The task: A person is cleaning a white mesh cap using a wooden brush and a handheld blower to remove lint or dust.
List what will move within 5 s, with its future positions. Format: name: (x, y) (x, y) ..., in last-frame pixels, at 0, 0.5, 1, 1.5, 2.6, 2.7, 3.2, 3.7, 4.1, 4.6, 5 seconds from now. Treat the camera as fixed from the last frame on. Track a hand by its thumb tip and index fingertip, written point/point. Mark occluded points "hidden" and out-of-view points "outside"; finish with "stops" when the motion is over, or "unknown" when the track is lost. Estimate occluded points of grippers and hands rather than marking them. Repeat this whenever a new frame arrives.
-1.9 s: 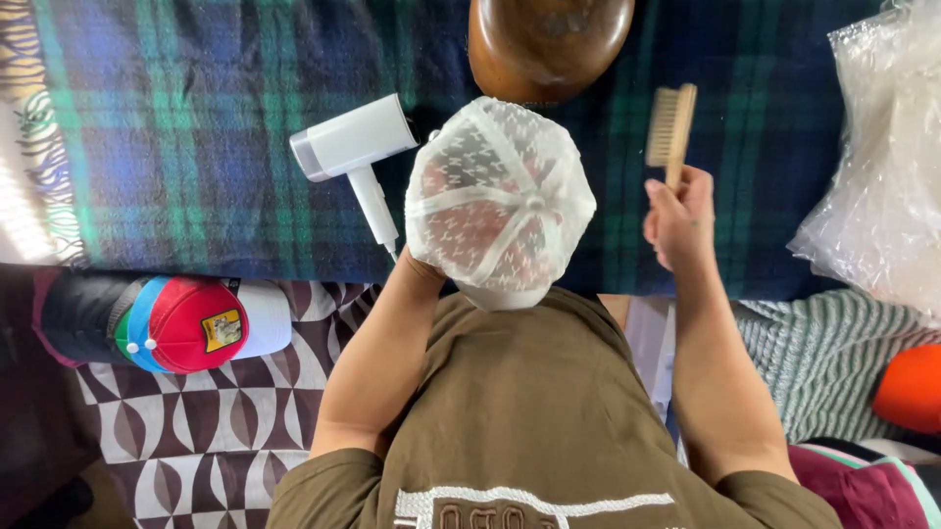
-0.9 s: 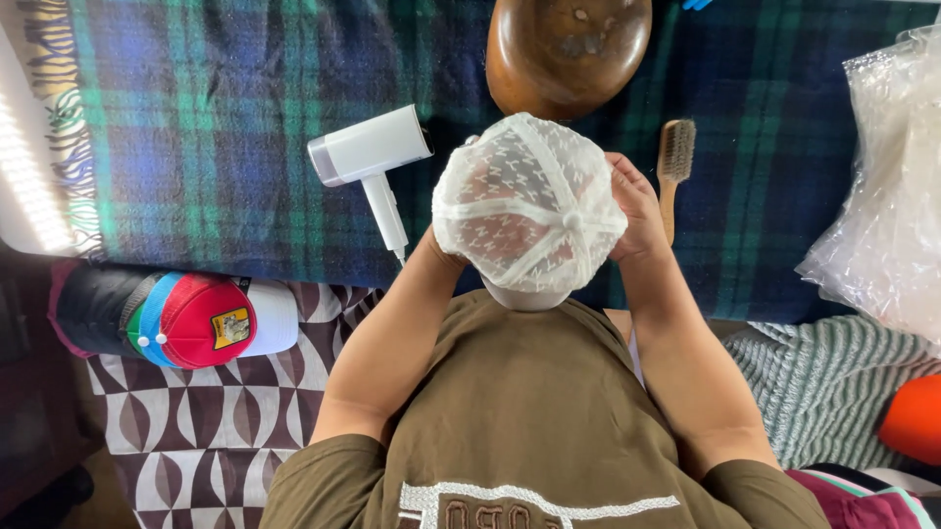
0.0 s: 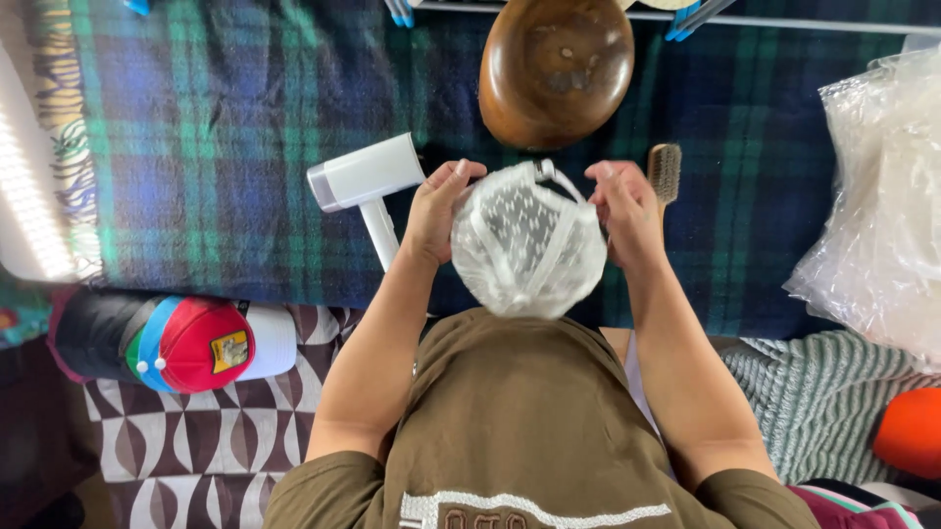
white mesh cap: (528, 240) (530, 205) (530, 205) (505, 284) (551, 172) (549, 175) (549, 173) (550, 177) (547, 173) (536, 166) (557, 165)
round wooden hat block: (556, 71) (558, 59) (548, 152) (545, 151) hidden hidden hidden hidden hidden hidden hidden
left hand: (464, 165)/(479, 170) (514, 77)/(473, 49) (508, 191)/(468, 144) (457, 199)/(471, 212) (493, 125)/(507, 97) (483, 135)/(493, 110) (482, 129)/(507, 92) (484, 112)/(509, 98) (441, 138)/(441, 127) (463, 213)/(469, 210) (474, 207)/(479, 207)
right hand: (608, 164)/(592, 173) (603, 57)/(616, 37) (582, 152)/(610, 121) (592, 254)/(588, 224) (631, 79)/(600, 68) (631, 107)/(605, 97) (606, 102)/(592, 92) (624, 116)/(601, 109) (654, 158)/(631, 152) (632, 193)/(615, 191) (653, 164)/(643, 173)

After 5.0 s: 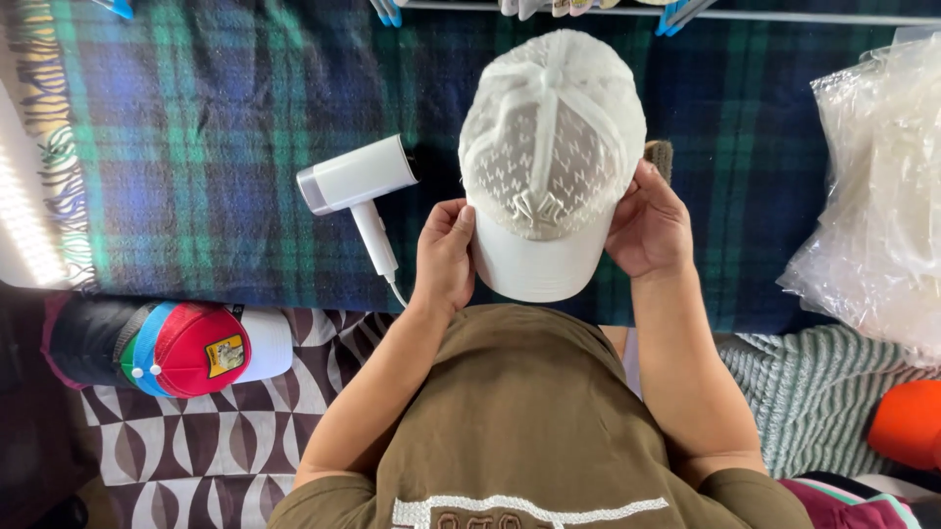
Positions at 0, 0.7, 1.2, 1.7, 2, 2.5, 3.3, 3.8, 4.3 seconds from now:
white mesh cap: (548, 165) (538, 177) (539, 175) (536, 183) (539, 183) (536, 176) (536, 173) (532, 181) (528, 183)
left hand: (466, 208)/(471, 207) (472, 219)/(476, 219) (501, 99)/(519, 79) (505, 82)/(522, 96) (483, 90)/(498, 87) (468, 116)/(484, 104) (471, 212)/(478, 212) (449, 156)/(444, 127) (514, 88)/(528, 85)
right hand: (644, 163)/(634, 172) (615, 170)/(607, 167) (620, 100)/(599, 87) (609, 111)/(584, 111) (621, 115)/(573, 117) (614, 128)/(578, 120) (580, 228)/(582, 214) (632, 169)/(630, 140) (600, 106)/(574, 98)

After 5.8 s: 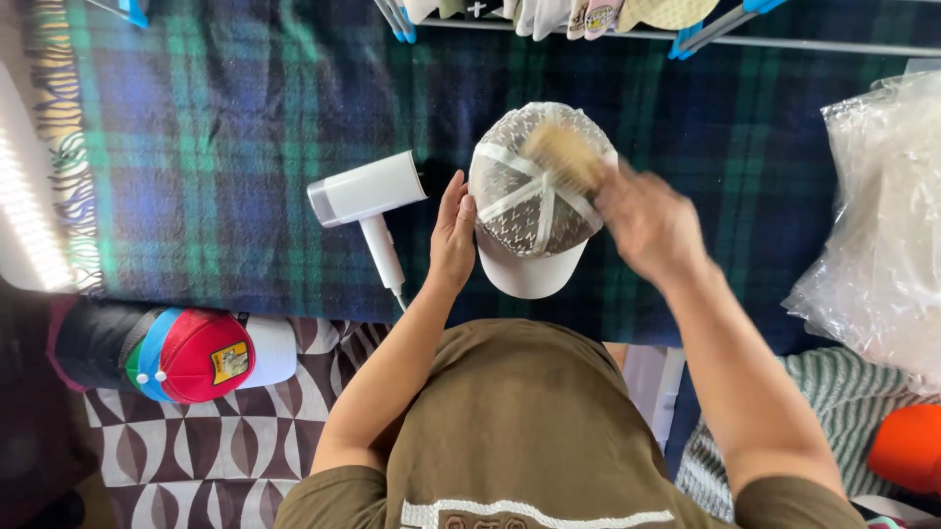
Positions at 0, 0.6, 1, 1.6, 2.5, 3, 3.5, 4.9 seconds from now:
white mesh cap: (538, 198) (541, 213) (541, 217) (537, 215) (536, 205) (545, 213) (541, 213) (536, 222)
wooden brush: (570, 159) (634, 143) (559, 118) (629, 175) (541, 292) (459, 272) (505, 123) (483, 311)
left hand: (466, 200)/(456, 175) (467, 187)/(479, 162) (467, 231)/(469, 218) (473, 252)/(482, 270) (469, 249)/(479, 267) (485, 271)/(469, 237) (485, 117)/(489, 109) (452, 309)/(447, 284)
right hand: (603, 198)/(602, 172) (621, 179)/(602, 197) (595, 152)/(596, 141) (634, 239)/(629, 230) (548, 312)/(565, 300) (496, 310)/(497, 282) (625, 198)/(619, 192) (531, 325)/(523, 293)

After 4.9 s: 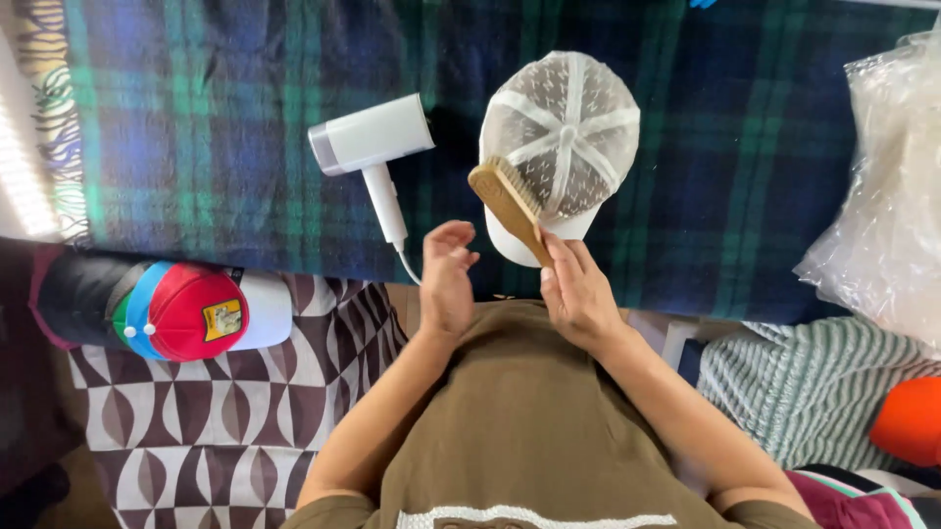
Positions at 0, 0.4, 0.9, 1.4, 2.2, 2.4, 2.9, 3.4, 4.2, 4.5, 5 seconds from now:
white mesh cap: (559, 153) (560, 151) (584, 127) stops
wooden brush: (513, 207) (559, 247) (737, 142) (693, 157) (635, 120) (649, 80) (702, 117) (698, 138) (646, 97) (663, 118) (694, 158)
white handheld blower: (370, 138) (370, 138) (370, 138) (324, 92) (394, 4) (430, 5) (655, 16) outside outside outside outside
left hand: (462, 253)/(458, 228) (481, 207)/(490, 201) (465, 201)/(463, 196) (375, 140)/(348, 138) (409, 80)/(372, 5) (418, 86)/(375, 69) (587, 58)/(578, 0) outside outside outside outside
right hand: (547, 264)/(540, 231) (574, 270)/(600, 270) (735, 177)/(701, 210) (699, 189)/(664, 219) (658, 172)/(669, 140) (678, 97)/(677, 105) (719, 153)/(704, 165) (717, 166)/(703, 172) (674, 120)/(666, 122) (699, 138)/(680, 147) (711, 165)/(694, 177)

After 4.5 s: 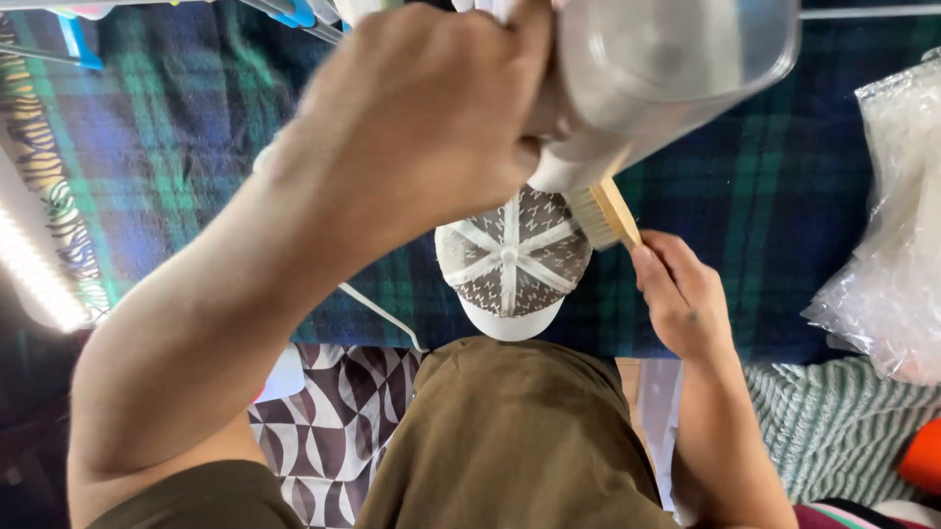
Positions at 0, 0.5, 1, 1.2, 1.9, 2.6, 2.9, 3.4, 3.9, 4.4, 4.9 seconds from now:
wooden brush: (609, 216) (658, 233) (665, 236) (678, 249) (635, 220) (650, 270) (656, 290) (623, 229) (631, 266) (639, 301) (592, 254)
white handheld blower: (647, 81) (642, 164) (704, 125) (687, 120) (625, 183) (731, 287) (747, 217) (703, 189) (733, 302) (775, 147) (572, 121)
left hand: (509, 125)/(516, 48) (544, 165)/(536, 160) (654, 144)/(653, 79) (641, 103)/(647, 68) (481, 207)/(491, 194) (645, 266)/(645, 269) (648, 226)/(668, 212) (571, 202)/(577, 181) (641, 277)/(646, 284) (699, 153)/(691, 154) (477, 194)/(440, 117)
right hand: (645, 243)/(630, 243) (674, 245)/(661, 250) (684, 267)/(670, 269) (694, 286)/(679, 283) (645, 230)/(635, 241) (680, 298)/(666, 298) (663, 329)/(651, 333) (624, 280)/(607, 288) (669, 304)/(647, 313) (643, 342)/(635, 335) (619, 299)/(621, 285)

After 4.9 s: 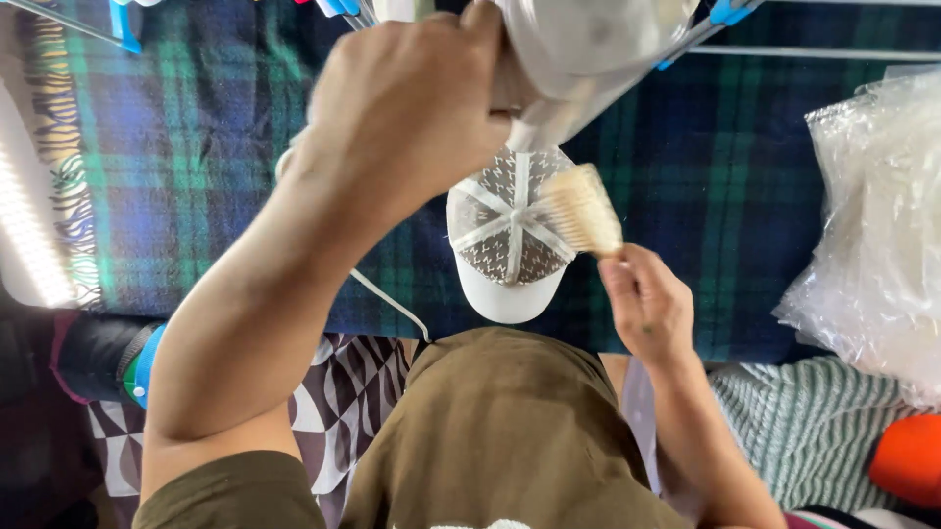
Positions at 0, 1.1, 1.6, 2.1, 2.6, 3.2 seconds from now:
wooden brush: (587, 216) (651, 240) (684, 235) (563, 104) (618, 126) (591, 113)
white handheld blower: (581, 56) (655, 104) (699, 93) (385, 88) (496, 61) (385, 127)
left hand: (502, 106)/(476, 34) (606, 104)/(610, 84) (627, 114)/(632, 90) (378, 164)/(351, 153) (450, 124)/(444, 110) (369, 174)/(372, 179)
right hand: (610, 254)/(611, 246) (670, 262)/(654, 274) (690, 269)/(676, 272) (581, 103)/(599, 121) (647, 164)/(654, 165) (638, 149)/(644, 131)

